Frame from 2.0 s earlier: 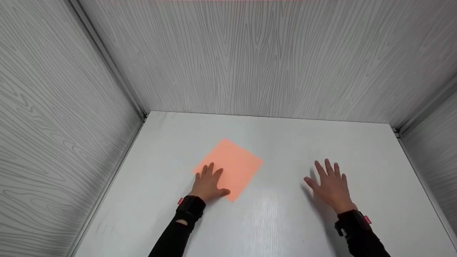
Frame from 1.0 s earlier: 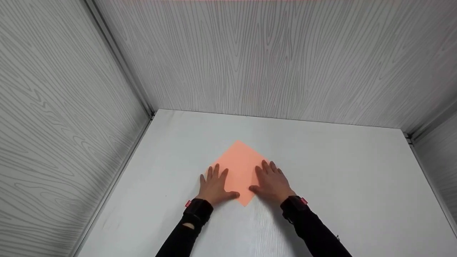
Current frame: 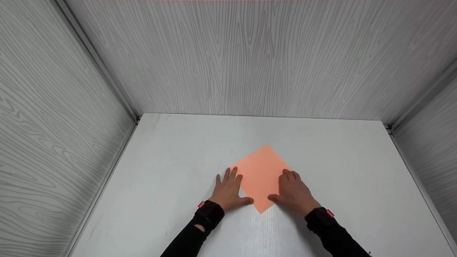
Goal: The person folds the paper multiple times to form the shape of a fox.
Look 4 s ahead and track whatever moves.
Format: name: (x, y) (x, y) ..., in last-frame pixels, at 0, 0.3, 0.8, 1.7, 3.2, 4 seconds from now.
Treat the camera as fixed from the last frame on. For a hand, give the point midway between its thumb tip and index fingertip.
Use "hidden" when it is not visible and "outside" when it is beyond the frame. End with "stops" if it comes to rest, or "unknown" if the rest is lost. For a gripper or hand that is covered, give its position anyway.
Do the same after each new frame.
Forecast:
left hand: (245, 184) (250, 186) (251, 187) (263, 189) stops
right hand: (274, 187) (279, 188) (278, 187) (277, 180) (263, 146) (271, 148)

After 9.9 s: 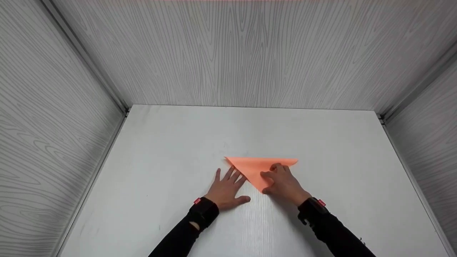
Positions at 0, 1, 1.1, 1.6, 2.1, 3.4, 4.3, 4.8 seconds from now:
left hand: (246, 182) (247, 182) (248, 183) (249, 183) (252, 175) (249, 175) (226, 164) (243, 166)

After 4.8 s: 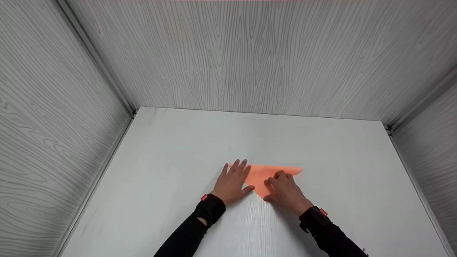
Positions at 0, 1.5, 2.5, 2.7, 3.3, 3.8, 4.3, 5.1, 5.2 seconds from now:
right hand: (263, 188) (264, 189) (264, 189) (264, 190) (264, 191) (264, 191) (261, 174) (255, 166) (256, 165)

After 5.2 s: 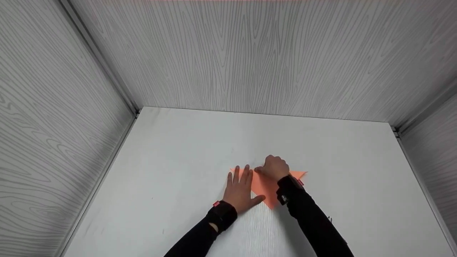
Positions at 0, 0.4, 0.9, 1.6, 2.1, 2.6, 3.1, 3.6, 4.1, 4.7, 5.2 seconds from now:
left hand: (255, 180) (254, 180) (254, 180) (254, 180) (255, 185) (264, 184) (253, 183) (236, 177) (256, 184) stops
right hand: (259, 167) (262, 167) (288, 169) (310, 165) (273, 177) (273, 178) (274, 178) (274, 178) (274, 178) (268, 175) (294, 178)

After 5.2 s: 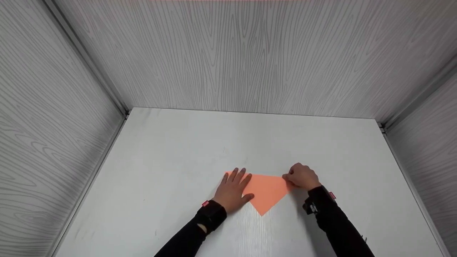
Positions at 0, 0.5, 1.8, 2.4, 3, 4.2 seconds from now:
orange origami paper: (263, 188) (263, 189) (262, 188) (262, 182) (262, 169) (259, 178)
left hand: (248, 182) (248, 182) (249, 182) (245, 165) (249, 160) (253, 162)
right hand: (286, 175) (300, 178) (271, 176) (271, 169) (271, 162) (259, 165)

